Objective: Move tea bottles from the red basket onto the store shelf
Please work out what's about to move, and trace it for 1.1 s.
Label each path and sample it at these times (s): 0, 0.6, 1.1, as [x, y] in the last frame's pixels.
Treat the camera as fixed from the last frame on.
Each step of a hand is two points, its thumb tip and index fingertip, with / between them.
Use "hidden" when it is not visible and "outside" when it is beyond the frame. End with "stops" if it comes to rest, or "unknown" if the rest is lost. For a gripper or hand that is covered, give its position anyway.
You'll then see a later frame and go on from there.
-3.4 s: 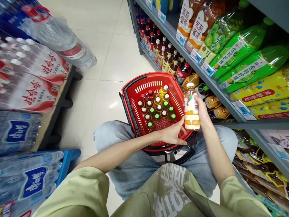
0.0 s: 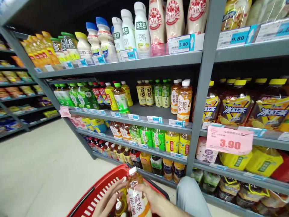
jasmine honey tea bottle with orange and white label: [138, 199] [152, 201] [140, 172]
right hand: [137, 186]/[130, 191] [146, 189]/[143, 180] [150, 172]/[139, 188]

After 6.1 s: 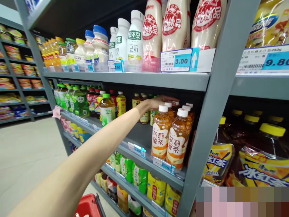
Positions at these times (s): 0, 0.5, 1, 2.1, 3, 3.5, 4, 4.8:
left hand: [177, 107]/[180, 102] [97, 129]/[96, 130] outside outside unknown

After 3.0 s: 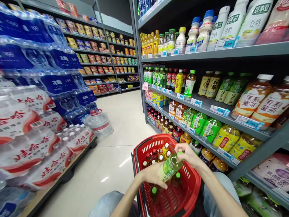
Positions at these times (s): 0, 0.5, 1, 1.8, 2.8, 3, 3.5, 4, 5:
green plum tea bottle with green cap: [171, 167] [167, 160] [164, 154] [180, 155] [181, 157] [187, 163] [193, 156] [186, 156] [185, 156]

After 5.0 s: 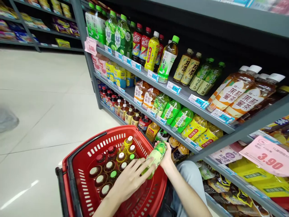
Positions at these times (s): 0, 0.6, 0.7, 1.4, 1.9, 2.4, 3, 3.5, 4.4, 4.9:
green plum tea bottle with green cap: [154, 160] [158, 154] [161, 155] [162, 167] [163, 170] [162, 172] [162, 172] [162, 171] stops
left hand: [144, 173]/[154, 167] [152, 167]/[146, 156] [156, 171]/[150, 160] [157, 175]/[165, 176] [158, 177]/[166, 180] [166, 182]/[169, 182] [165, 182]/[167, 181] [163, 181]/[165, 177] [158, 178]/[161, 174] [158, 178]/[161, 177]
right hand: [164, 141]/[161, 141] [174, 137]/[169, 137] [175, 136]/[171, 138] [168, 141]/[165, 143] [164, 144]/[161, 147] [159, 146]/[158, 148] stops

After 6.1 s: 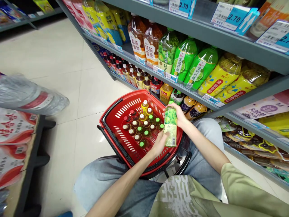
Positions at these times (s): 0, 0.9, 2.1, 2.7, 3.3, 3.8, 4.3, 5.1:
left hand: [170, 130]/[173, 130] [175, 136]/[171, 129] [174, 136]/[171, 129] [174, 136]/[170, 129] [174, 136]/[170, 130] [173, 136]/[170, 129] [174, 137]/[170, 130] [171, 140]/[165, 122]
right hand: [169, 105]/[168, 106] [164, 107]/[166, 108] [164, 108]/[166, 109] [163, 108]/[166, 109] [164, 108]/[166, 109] [163, 108]/[166, 109] [163, 108]/[166, 109] [167, 104]/[167, 104]

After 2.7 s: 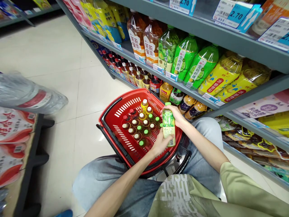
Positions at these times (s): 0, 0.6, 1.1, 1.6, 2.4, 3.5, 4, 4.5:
green plum tea bottle with green cap: [168, 125] [169, 125] [168, 126] [168, 126] [167, 121] [168, 126] [168, 125] [161, 122]
left hand: [173, 135]/[170, 128] [173, 135]/[170, 129] [173, 135]/[170, 128] [174, 136]/[170, 129] [171, 139]/[164, 121] [171, 132]/[169, 130] [169, 129]/[167, 131] [161, 136]/[157, 127]
right hand: [163, 107]/[166, 108] [163, 107]/[166, 108] [163, 107]/[166, 108] [163, 107]/[165, 108] [167, 103]/[167, 103] [168, 105]/[168, 105] [167, 102]/[166, 103] [162, 104]/[161, 107]

